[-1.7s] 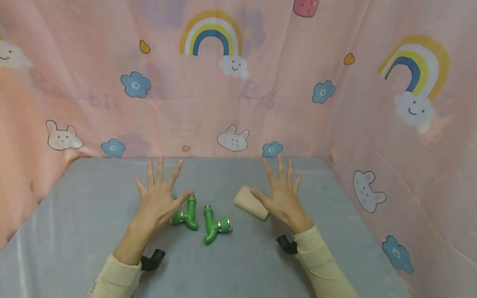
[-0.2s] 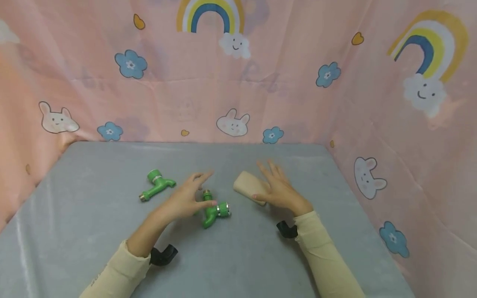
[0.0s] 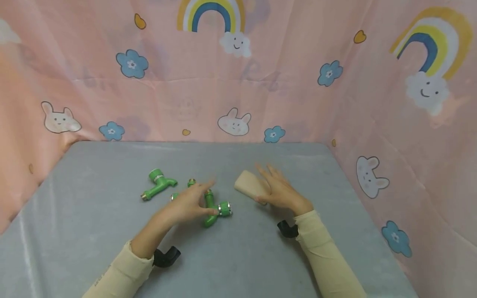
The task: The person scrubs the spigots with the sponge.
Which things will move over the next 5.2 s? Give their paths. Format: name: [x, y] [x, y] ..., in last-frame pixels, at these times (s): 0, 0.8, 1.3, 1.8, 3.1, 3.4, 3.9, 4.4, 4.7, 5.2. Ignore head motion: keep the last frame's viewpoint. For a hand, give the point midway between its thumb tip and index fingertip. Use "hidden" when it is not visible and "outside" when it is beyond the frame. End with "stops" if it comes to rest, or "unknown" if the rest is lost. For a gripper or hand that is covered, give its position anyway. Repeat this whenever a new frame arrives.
green spigot: [215, 209] [218, 204] [216, 202] [215, 188] [225, 180] [225, 179] [228, 180] [231, 180] [230, 178] [227, 171]
beige sponge: [251, 187] [251, 185] [249, 180] [232, 179] [249, 159] [243, 158] [259, 156] [257, 158] [248, 156] [250, 154]
left hand: [224, 194] [219, 197] [218, 200] [221, 187] [226, 183] [226, 184] [228, 186] [229, 183] [227, 180] [223, 173]
right hand: [262, 180] [262, 185] [260, 182] [244, 183] [257, 165] [255, 164] [267, 159] [265, 160] [261, 161] [261, 159]

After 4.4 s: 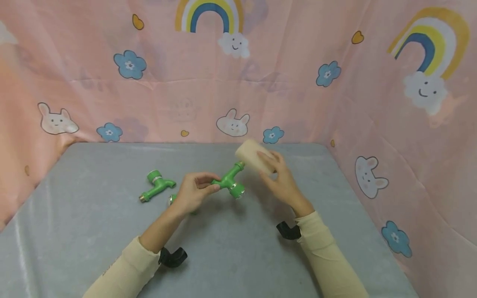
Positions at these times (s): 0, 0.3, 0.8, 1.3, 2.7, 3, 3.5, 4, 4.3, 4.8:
green spigot: [230, 181] [229, 179] [226, 172] [217, 164] [212, 164] [210, 164] [210, 166] [218, 167] [214, 175] [218, 170]
beige sponge: [256, 158] [247, 157] [249, 155] [252, 157] [255, 156] [237, 168] [236, 164] [252, 164] [238, 166] [241, 165]
left hand: [228, 184] [226, 181] [222, 174] [212, 168] [206, 166] [208, 167] [210, 168] [212, 169] [218, 173] [219, 175]
right hand: [264, 161] [260, 161] [260, 160] [259, 161] [263, 165] [251, 172] [249, 169] [262, 167] [254, 169] [253, 170]

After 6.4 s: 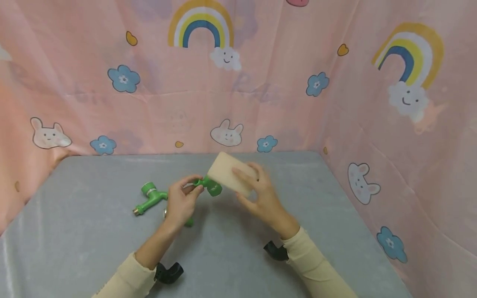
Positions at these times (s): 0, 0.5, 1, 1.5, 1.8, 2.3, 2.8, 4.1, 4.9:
green spigot: [210, 185] [212, 183] [211, 186] [212, 185] [209, 188] [209, 199] [208, 192] [205, 189] [202, 188]
beige sponge: [231, 174] [245, 168] [236, 173] [242, 169] [233, 179] [227, 185] [245, 181] [232, 183] [240, 183]
right hand: [242, 181] [251, 173] [244, 179] [250, 175] [243, 182] [241, 187] [254, 183] [243, 188] [248, 183]

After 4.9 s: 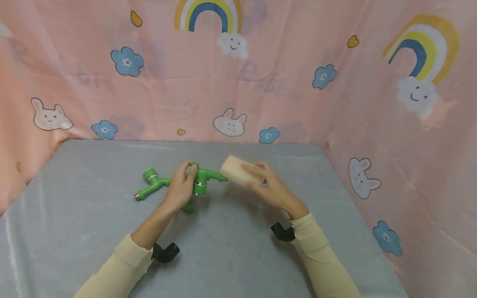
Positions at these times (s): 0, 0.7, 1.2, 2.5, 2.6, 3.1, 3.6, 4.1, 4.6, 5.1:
beige sponge: [241, 172] [237, 170] [234, 172] [234, 166] [237, 164] [230, 168] [235, 167] [233, 175] [238, 176] [229, 177]
left hand: [206, 166] [222, 177] [222, 175] [212, 171] [212, 172] [213, 173] stops
right hand: [250, 173] [248, 174] [247, 175] [245, 170] [247, 168] [241, 174] [246, 172] [244, 177] [248, 178] [239, 180]

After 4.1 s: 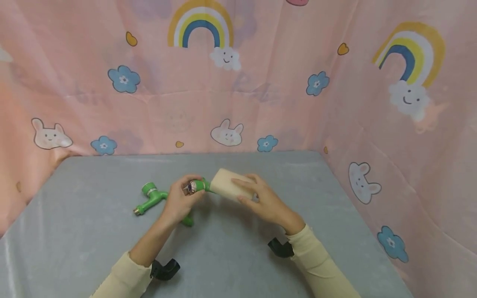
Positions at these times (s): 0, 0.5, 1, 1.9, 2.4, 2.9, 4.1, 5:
green spigot: [203, 185] [206, 184] [202, 186] [212, 194] [216, 196] [218, 199] [207, 185] [202, 183]
beige sponge: [232, 185] [236, 187] [227, 188] [233, 182] [241, 173] [239, 180] [229, 175] [226, 175]
left hand: [211, 185] [211, 184] [213, 187] [218, 191] [219, 193] [221, 195] [210, 180] [208, 179]
right hand: [242, 187] [247, 188] [238, 190] [243, 186] [250, 178] [248, 181] [243, 179] [239, 180]

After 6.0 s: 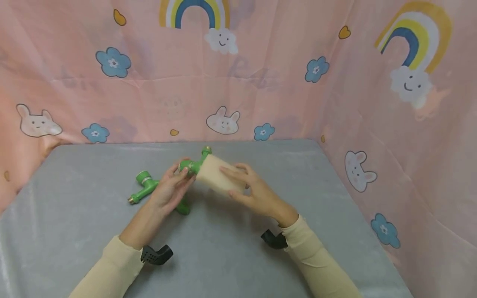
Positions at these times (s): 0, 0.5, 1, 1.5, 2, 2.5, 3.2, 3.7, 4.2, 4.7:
green spigot: [195, 166] [207, 178] [208, 180] [207, 178] [209, 182] [208, 184] [205, 179] [203, 177] stops
beige sponge: [221, 175] [231, 164] [235, 161] [236, 158] [223, 167] [223, 168] [233, 163] [236, 161] [224, 169] [232, 163]
left hand: [198, 163] [210, 170] [217, 175] [214, 174] [217, 179] [220, 181] [214, 178] stops
right hand: [233, 179] [239, 169] [243, 167] [244, 164] [235, 174] [236, 172] [242, 168] [245, 166] [235, 174] [241, 169]

